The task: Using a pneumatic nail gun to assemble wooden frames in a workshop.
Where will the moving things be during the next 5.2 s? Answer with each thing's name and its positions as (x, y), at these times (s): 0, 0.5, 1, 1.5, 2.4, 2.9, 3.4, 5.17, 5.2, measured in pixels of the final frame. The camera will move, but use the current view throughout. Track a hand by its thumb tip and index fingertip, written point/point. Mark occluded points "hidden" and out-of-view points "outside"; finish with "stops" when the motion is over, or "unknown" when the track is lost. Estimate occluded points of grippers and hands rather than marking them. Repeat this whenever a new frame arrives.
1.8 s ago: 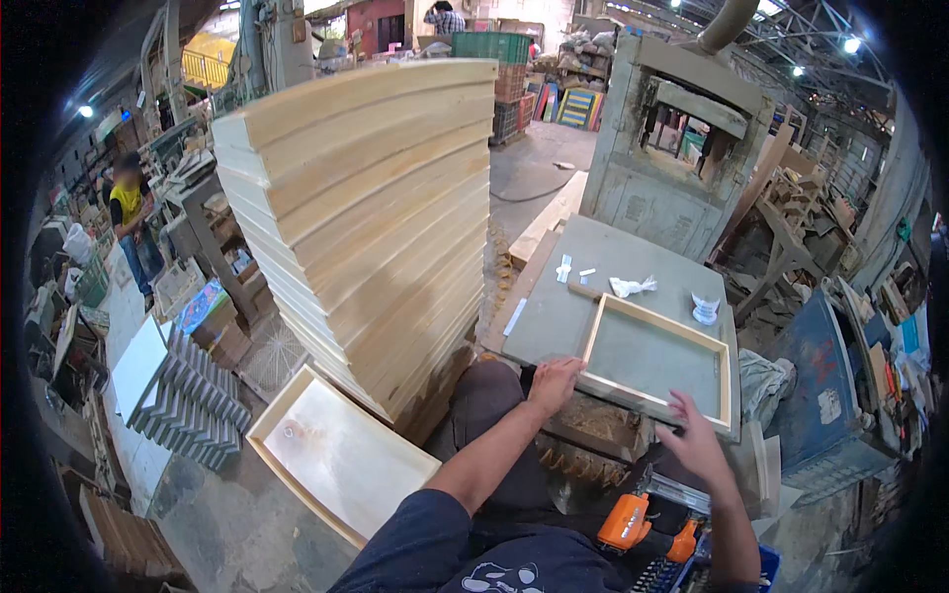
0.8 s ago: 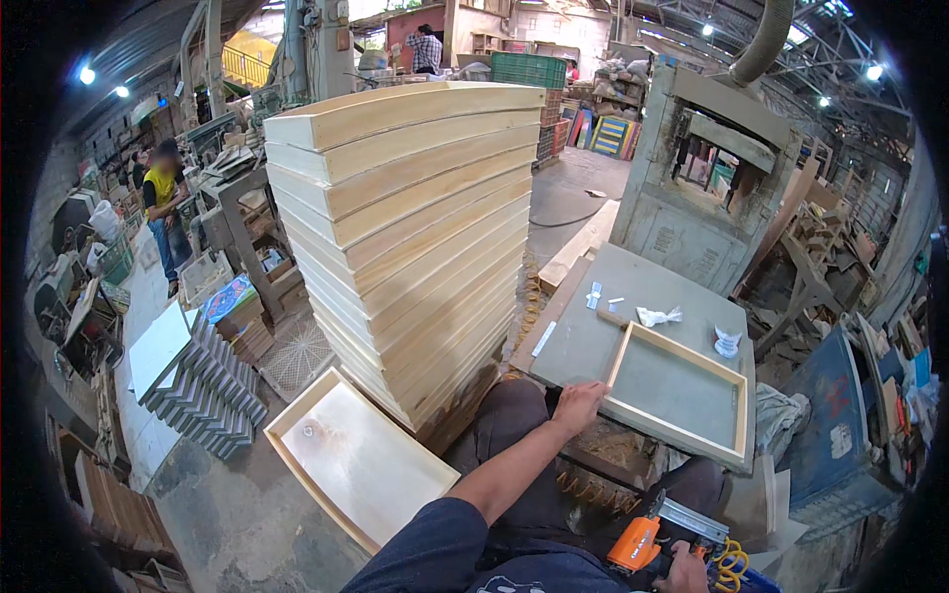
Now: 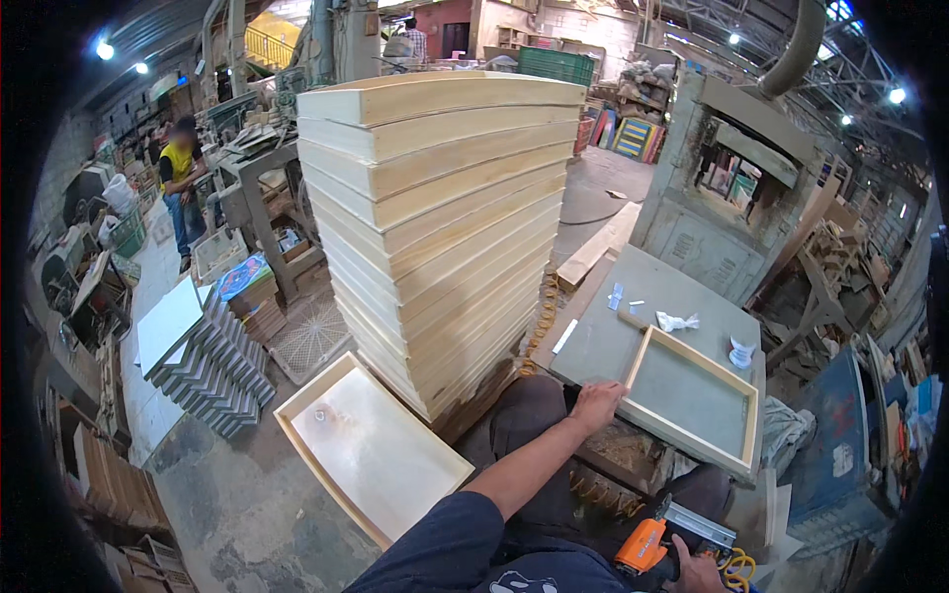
orange pneumatic nail gun: (667, 544) (663, 494) (627, 471) (623, 464) stops
right hand: (674, 576)/(679, 530) (669, 537)/(673, 484) (630, 512)/(632, 460) (627, 505)/(629, 455) (626, 498)/(627, 450) stops

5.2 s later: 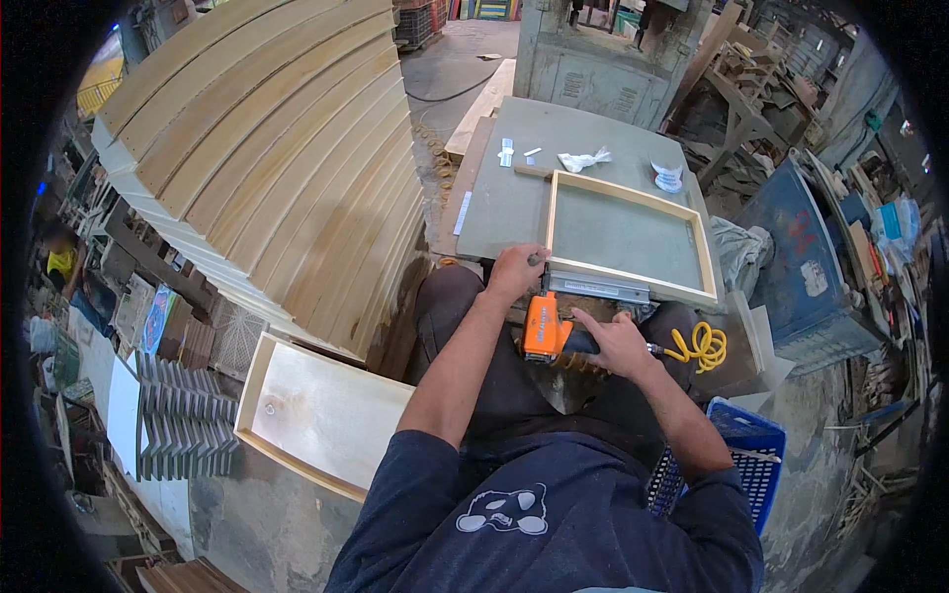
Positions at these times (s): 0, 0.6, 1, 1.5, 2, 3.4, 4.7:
rectangular wooden frame: (629, 237) (628, 238) (627, 237) (625, 236) (627, 240) (624, 240) (642, 176)
orange pneumatic nail gun: (574, 322) (573, 322) (585, 345) (642, 402) (632, 407) (640, 411) (640, 411)
left hand: (544, 262)/(545, 251) (542, 263)/(545, 249) (539, 263)/(544, 251) (544, 259)/(538, 247) (543, 256)/(538, 243) (602, 207)/(602, 196) (615, 209)/(595, 201)
right hand: (591, 359)/(577, 309) (590, 360)/(578, 310) (608, 386)/(590, 333) (646, 437)/(652, 382) (641, 452)/(660, 395) (626, 280)/(619, 278) (709, 193)/(716, 187)

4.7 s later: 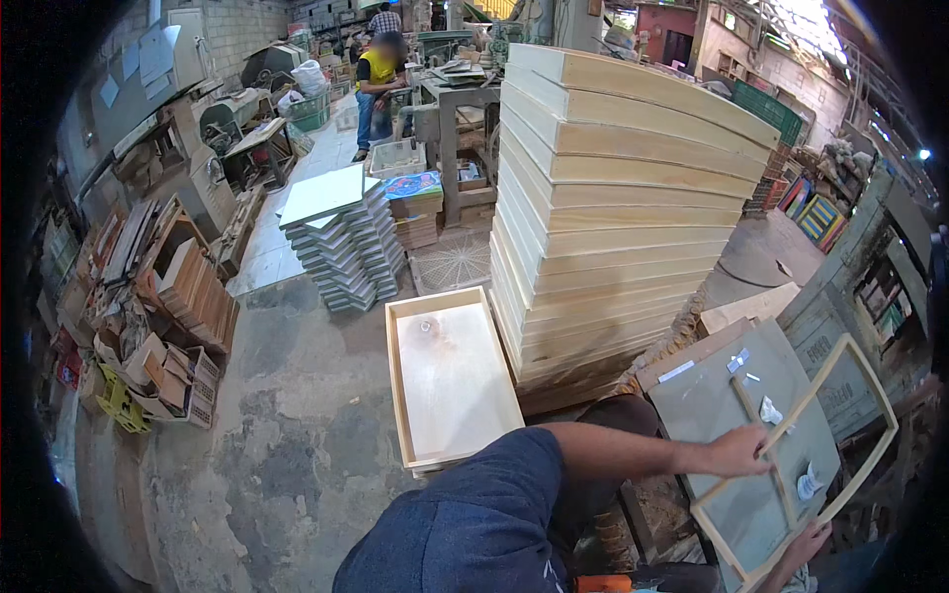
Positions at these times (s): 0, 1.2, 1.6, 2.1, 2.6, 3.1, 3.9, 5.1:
rectangular wooden frame: (796, 463) (728, 483) (729, 487) (733, 491) (733, 496) (750, 505) stops
left hand: (760, 468)/(755, 450) (698, 581)/(710, 547) (700, 585)/(711, 550) (705, 590)/(714, 558) (687, 579)/(704, 559) (696, 472)/(715, 457) (677, 450)/(688, 442) (720, 564)/(738, 558)
right hand: (820, 518)/(827, 518) (775, 481)/(778, 473) (775, 483)/(777, 474) (779, 487)/(781, 478) (777, 504)/(792, 485) outside outside (732, 592)/(738, 590)

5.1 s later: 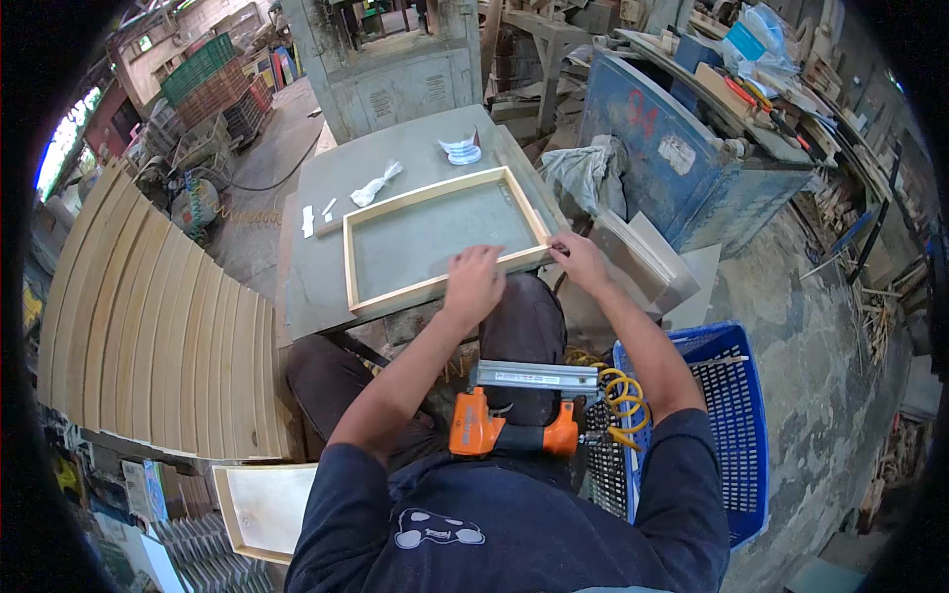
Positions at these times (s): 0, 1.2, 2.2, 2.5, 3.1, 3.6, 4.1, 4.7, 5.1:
orange pneumatic nail gun: (515, 417) (515, 417) (515, 417) (515, 417) (515, 417) (515, 417) (518, 413) (572, 389) (599, 316)
left hand: (496, 272)/(496, 251) (540, 256)/(536, 254) (547, 254)/(545, 245) (550, 256)/(545, 249) (551, 259)/(556, 251) (540, 256)/(536, 246) stops
right hand: (551, 249)/(552, 241) (552, 252)/(543, 240) (560, 239)/(559, 234) (561, 238)/(560, 234) (559, 249)/(557, 242) (561, 352)/(549, 331) (533, 447)/(505, 400) (599, 412)/(567, 375) (626, 343)/(599, 302)

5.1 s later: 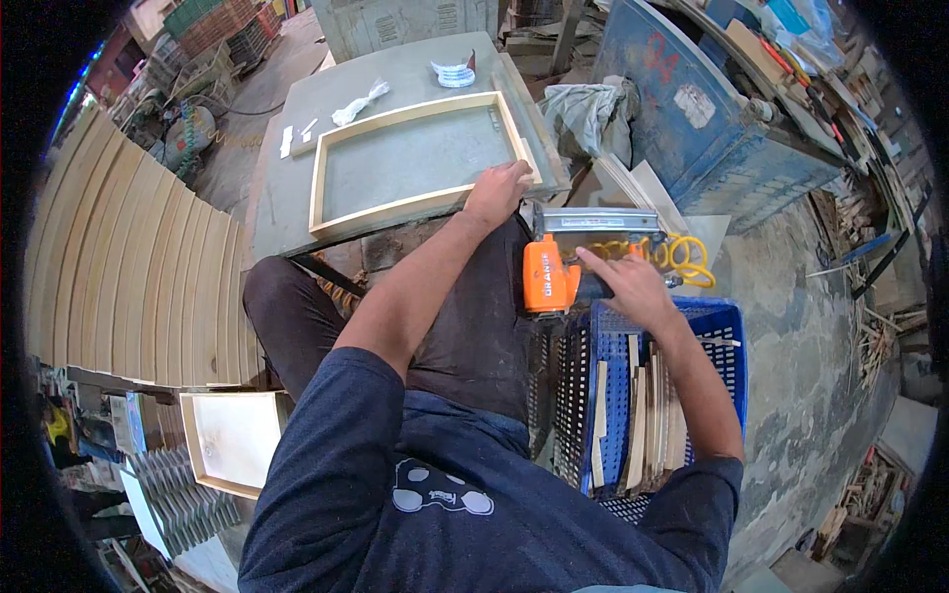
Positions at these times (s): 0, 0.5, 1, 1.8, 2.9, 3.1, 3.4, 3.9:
orange pneumatic nail gun: (581, 264) (579, 239) (576, 239) (576, 239) (575, 241) (580, 245) (577, 238) (576, 235)
right hand: (608, 300)/(582, 248) (606, 277)/(581, 229) (604, 274)/(578, 228) (603, 272)/(578, 228) (603, 276)/(580, 232) (608, 279)/(584, 234) (603, 272)/(579, 227) (604, 270)/(579, 226)

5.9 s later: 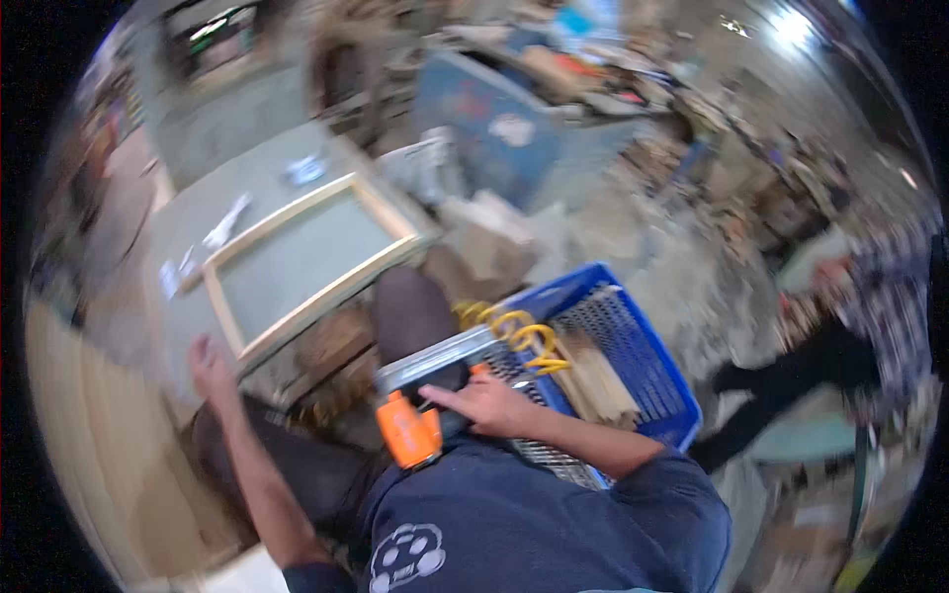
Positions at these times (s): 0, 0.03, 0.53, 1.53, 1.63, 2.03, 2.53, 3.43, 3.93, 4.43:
left hand: (213, 345)/(205, 334) (211, 345)/(203, 335) (209, 336)/(204, 332) (207, 339)/(207, 339) (206, 345)/(204, 340) (224, 351)/(222, 348) (261, 354)/(251, 349) (261, 350)/(241, 349) stops
right hand: (477, 426)/(430, 387) (474, 425)/(428, 386) (459, 435)/(430, 384) (344, 421)/(317, 381) (317, 413)/(292, 376) (256, 326)/(251, 313) (251, 335)/(265, 334) stops

